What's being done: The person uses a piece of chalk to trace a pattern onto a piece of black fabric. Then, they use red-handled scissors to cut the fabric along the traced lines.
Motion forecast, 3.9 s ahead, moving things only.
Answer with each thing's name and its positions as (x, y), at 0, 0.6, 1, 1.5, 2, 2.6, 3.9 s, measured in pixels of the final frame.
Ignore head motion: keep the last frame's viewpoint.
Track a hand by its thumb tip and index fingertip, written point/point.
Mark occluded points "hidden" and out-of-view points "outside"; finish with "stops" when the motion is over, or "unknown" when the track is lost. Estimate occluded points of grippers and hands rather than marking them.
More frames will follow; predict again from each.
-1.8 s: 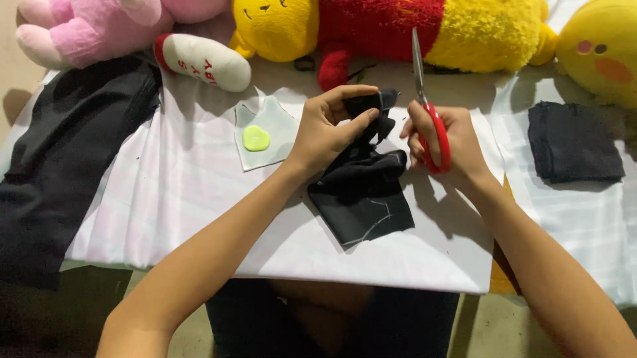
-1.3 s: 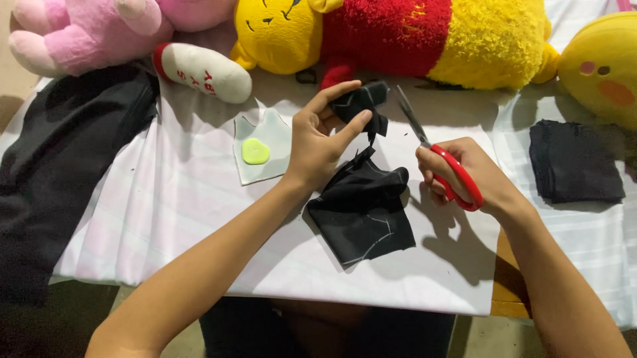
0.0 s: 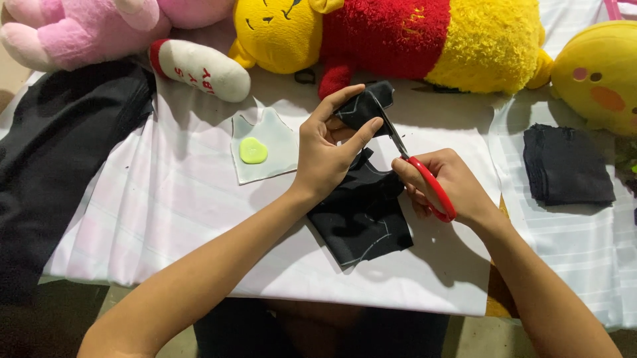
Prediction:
left hand: (379, 125)/(362, 86) (383, 130)/(363, 89) (385, 132)/(368, 89) (387, 132)/(370, 90) (386, 134)/(371, 89) (387, 134)/(372, 89) (385, 138)/(378, 89)

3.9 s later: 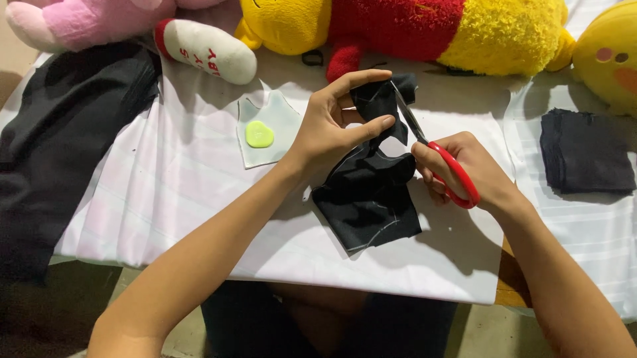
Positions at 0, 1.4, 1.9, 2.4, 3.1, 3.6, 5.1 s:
red-handled scissors: (431, 145) (432, 149) (440, 148) (437, 150) (440, 155) stops
left hand: (394, 121)/(388, 70) (377, 117)/(387, 72) (372, 94)/(375, 76) (377, 111)/(385, 80) (377, 132)/(391, 99) (374, 134)/(391, 104) (376, 133)/(390, 108)
right hand: (413, 147)/(431, 186) (418, 156)/(436, 187) (425, 156)/(443, 188) (422, 155)/(450, 188) (428, 166)/(456, 197) (430, 171)/(464, 198) (432, 171)/(457, 199)

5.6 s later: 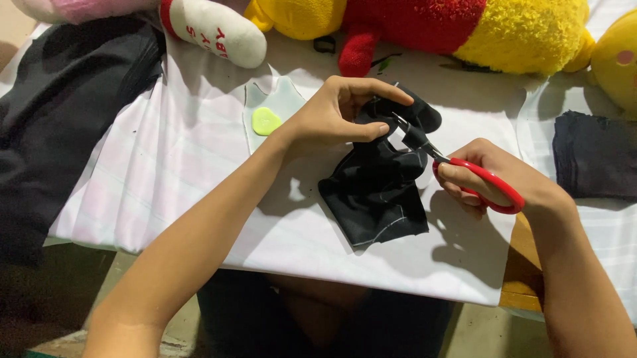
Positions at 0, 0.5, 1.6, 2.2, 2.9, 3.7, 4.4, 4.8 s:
red-handled scissors: (449, 161) (448, 166) (445, 172) (447, 172) (450, 172) (447, 176) (449, 151) (462, 129)
left hand: (383, 134)/(406, 106) (381, 139)/(410, 112) (378, 154)/(418, 121) (380, 158)/(421, 121) (378, 157)/(421, 114) (380, 160)/(424, 121) (386, 110)/(394, 49) (394, 107)/(400, 66)
right hand: (438, 172)/(471, 198) (437, 177)/(478, 198) (436, 184)/(470, 211) (439, 188)/(472, 207) (442, 193)/(477, 206) (436, 193)/(473, 214) (439, 161)/(466, 191) (447, 130)/(443, 167)

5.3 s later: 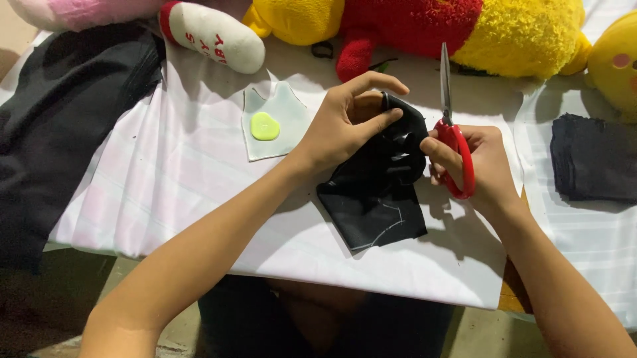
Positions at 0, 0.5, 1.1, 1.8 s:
red-handled scissors: (448, 123) (471, 108) (450, 142) (442, 160)
left hand: (400, 114)/(407, 86) (401, 137)/(415, 125) (387, 114)/(395, 79) (394, 141)/(412, 104)
right hand: (420, 142)/(426, 153) (433, 126)/(439, 136) (437, 161)/(448, 182) (429, 175)/(448, 199)

